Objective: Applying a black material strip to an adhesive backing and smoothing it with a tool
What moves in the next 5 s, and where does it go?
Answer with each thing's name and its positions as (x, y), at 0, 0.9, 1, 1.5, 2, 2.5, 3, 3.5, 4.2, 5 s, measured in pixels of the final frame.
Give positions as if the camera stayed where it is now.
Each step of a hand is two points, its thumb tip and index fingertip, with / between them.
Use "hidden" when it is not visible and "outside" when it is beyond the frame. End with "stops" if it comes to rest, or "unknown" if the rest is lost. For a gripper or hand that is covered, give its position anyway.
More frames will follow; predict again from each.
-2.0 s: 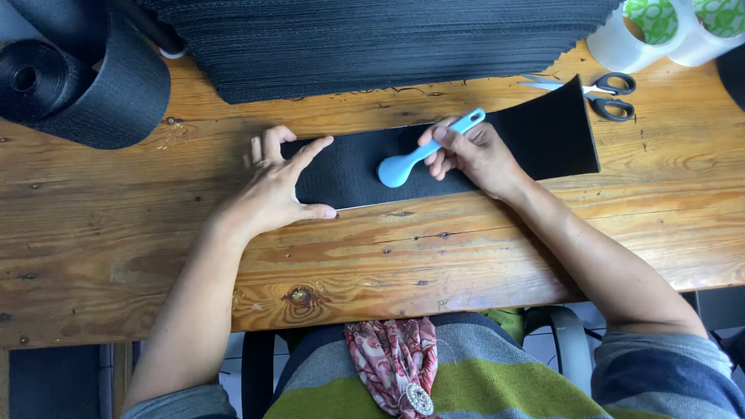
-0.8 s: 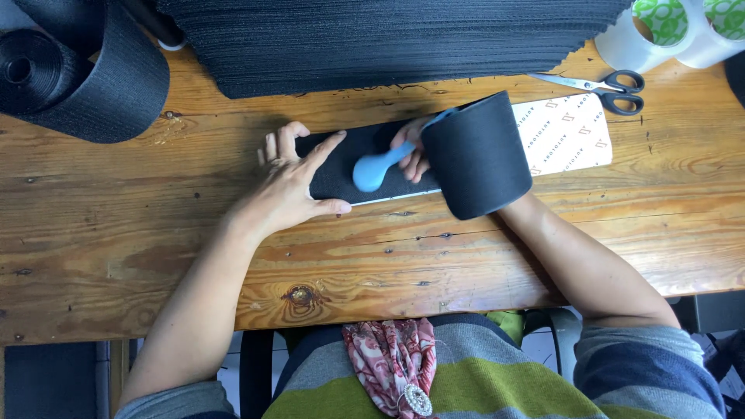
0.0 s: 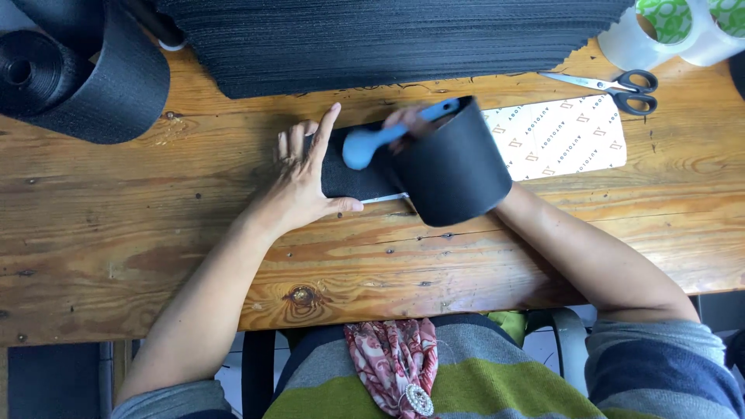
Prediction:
black material strip: (431, 161) (424, 164) (423, 164) (418, 166) (412, 166) (414, 164) (405, 148) (356, 145) (374, 147) (352, 118)
light blue brush: (393, 132) (355, 160) (352, 141) (344, 154) (343, 144) (363, 136) (482, 112) (531, 90) (563, 75) (560, 78)
left hand: (363, 209)/(334, 109) (294, 166)/(297, 160) (295, 165)/(299, 160) (294, 163)/(299, 158) (297, 176)/(300, 169) (292, 163)/(288, 160) (244, 149)/(240, 155) (181, 142)/(177, 136) (196, 152)/(204, 135) (272, 144)/(277, 140)
right hand: (406, 115)/(403, 119) (357, 142)/(348, 143) (359, 134)/(349, 131) (347, 148)/(335, 148) (349, 139)/(339, 134) (369, 120)/(360, 121) (494, 92)/(480, 100) (556, 61)/(534, 79) (602, 50)/(599, 76) (467, 156)/(474, 105)

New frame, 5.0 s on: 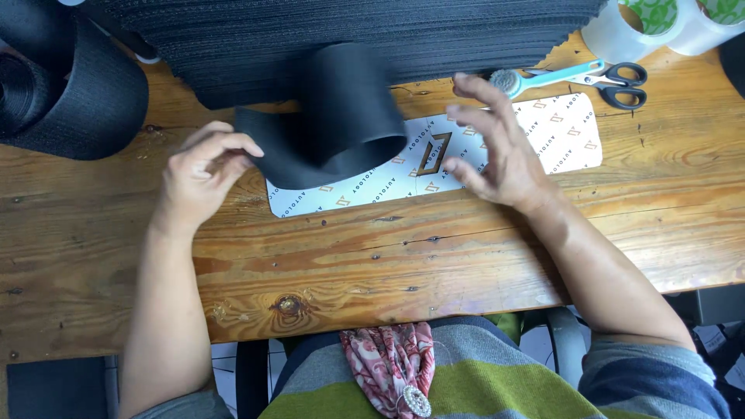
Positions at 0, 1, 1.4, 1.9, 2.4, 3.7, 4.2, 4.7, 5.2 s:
black material strip: (332, 126) (398, 140) (393, 142) (363, 157) (384, 113) (387, 134) (391, 133) (387, 142) (395, 144)
left hand: (252, 156)/(256, 152) (229, 186)/(231, 181) (210, 167)/(206, 161) (147, 112)/(137, 108) (181, 139)/(159, 137) (217, 153)/(205, 125) (215, 149)/(214, 144) (249, 165)/(256, 143) (282, 209)/(272, 163)
right hand: (446, 162)/(450, 110) (522, 76)/(594, 17) (561, 66)/(572, 43) (586, 105)/(563, 80) (561, 88)/(585, 90) (550, 108)/(555, 92) (550, 106)/(549, 102) (542, 103)/(540, 91) (539, 114)/(544, 107)

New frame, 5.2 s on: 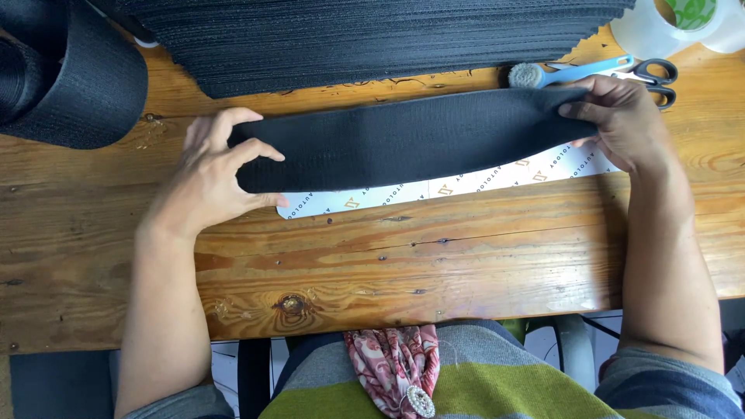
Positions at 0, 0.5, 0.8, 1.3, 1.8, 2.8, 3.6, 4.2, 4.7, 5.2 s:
black material strip: (405, 141) (403, 135) (398, 129) (413, 143) (429, 150) (420, 140) (385, 148) (381, 145) (373, 141) (377, 140)
white printed backing sheet: (449, 185) (449, 185) (449, 185) (449, 185) (449, 185) (405, 174) (402, 140) stops
left hand: (285, 206)/(275, 158) (274, 162)/(256, 132) (273, 155)/(262, 122) (301, 169)/(285, 128) (300, 199)/(282, 103) (231, 169)/(228, 129) (285, 182)/(272, 119) (279, 176)/(273, 136) (270, 175)/(243, 142) (272, 162)/(245, 145)
right hand: (558, 112)/(564, 105) (562, 108)/(577, 71) (501, 183)/(527, 74) (478, 161)/(474, 102) (492, 160)/(493, 121) (486, 158)/(484, 117) (443, 163)/(441, 115) (437, 155)/(451, 113) (482, 152)/(494, 108) (499, 137)/(509, 125)

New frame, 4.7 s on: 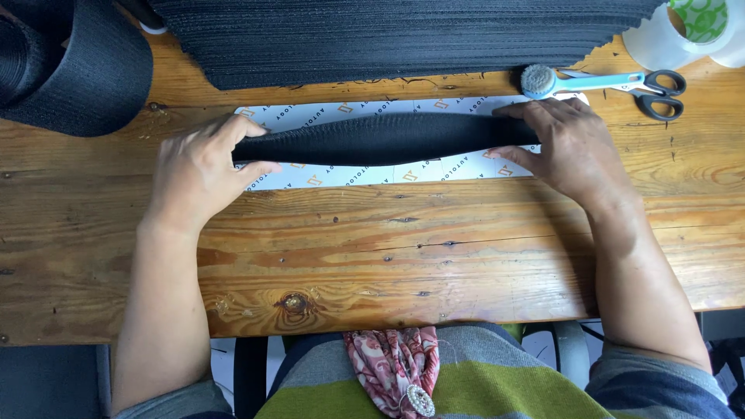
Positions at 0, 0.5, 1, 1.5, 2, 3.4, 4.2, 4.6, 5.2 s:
left hand: (278, 170)/(252, 135) (280, 157)/(254, 139) (279, 162)/(261, 139) (292, 155)/(274, 120) (297, 158)/(292, 118) (290, 151)/(271, 127) (293, 155)/(279, 124) (278, 146)/(267, 118) (269, 146)/(251, 125)
right hand: (493, 155)/(507, 111) (511, 141)/(521, 129) (519, 146)/(540, 126) (495, 167)/(503, 113) (480, 162)/(485, 115) (504, 169)/(511, 108) (513, 169)/(525, 124) (520, 150)/(532, 118) (529, 144)/(536, 136)

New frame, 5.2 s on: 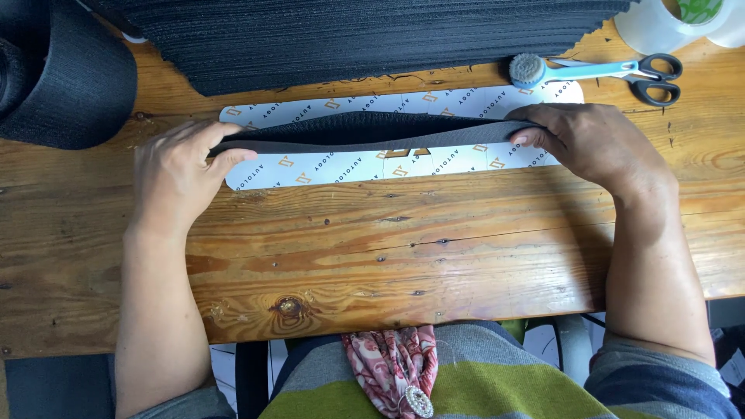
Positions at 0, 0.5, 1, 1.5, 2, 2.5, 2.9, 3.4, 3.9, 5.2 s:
black material strip: (375, 133) (374, 137) (382, 134) (390, 130) (397, 135) (396, 131) (393, 143) stops
left hand: (256, 152)/(238, 131) (255, 157)/(235, 143) (261, 160)/(241, 133) (251, 170)/(242, 115) (272, 185)/(250, 99) (281, 172)/(249, 124) (288, 164)/(274, 127) (279, 150)/(272, 129) (297, 157)/(290, 124) (295, 139)/(289, 140)
right hand: (520, 139)/(528, 130) (522, 138)/(520, 133) (525, 136)/(521, 109) (536, 137)/(548, 95) (541, 162)/(546, 85) (530, 147)/(544, 90) (487, 184)/(489, 94) (476, 154)/(480, 116) (479, 135)/(481, 120) (484, 132)/(486, 121)

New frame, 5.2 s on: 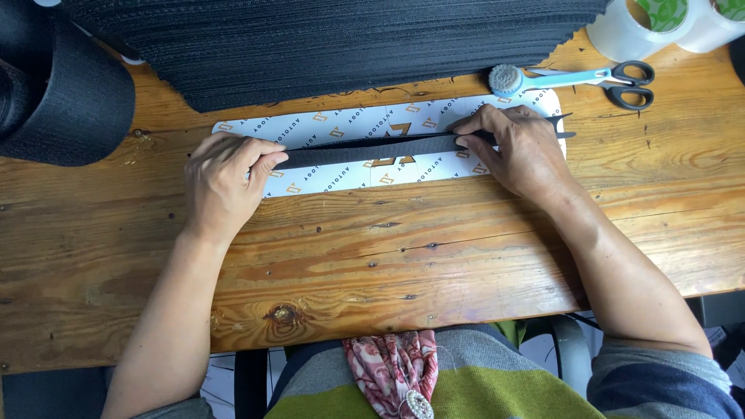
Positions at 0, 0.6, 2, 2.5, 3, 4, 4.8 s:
left hand: (284, 150)/(278, 151) (285, 152)/(277, 156) (286, 151)/(277, 154) (286, 153)/(283, 146) (289, 168)/(286, 126) (289, 156)/(283, 155) (296, 165)/(290, 136)
right hand: (466, 138)/(467, 128) (468, 134)/(469, 127) (467, 132)/(469, 126) (467, 134)/(468, 126) (463, 146)/(462, 109) (457, 140)/(464, 131) (454, 143)/(464, 119)

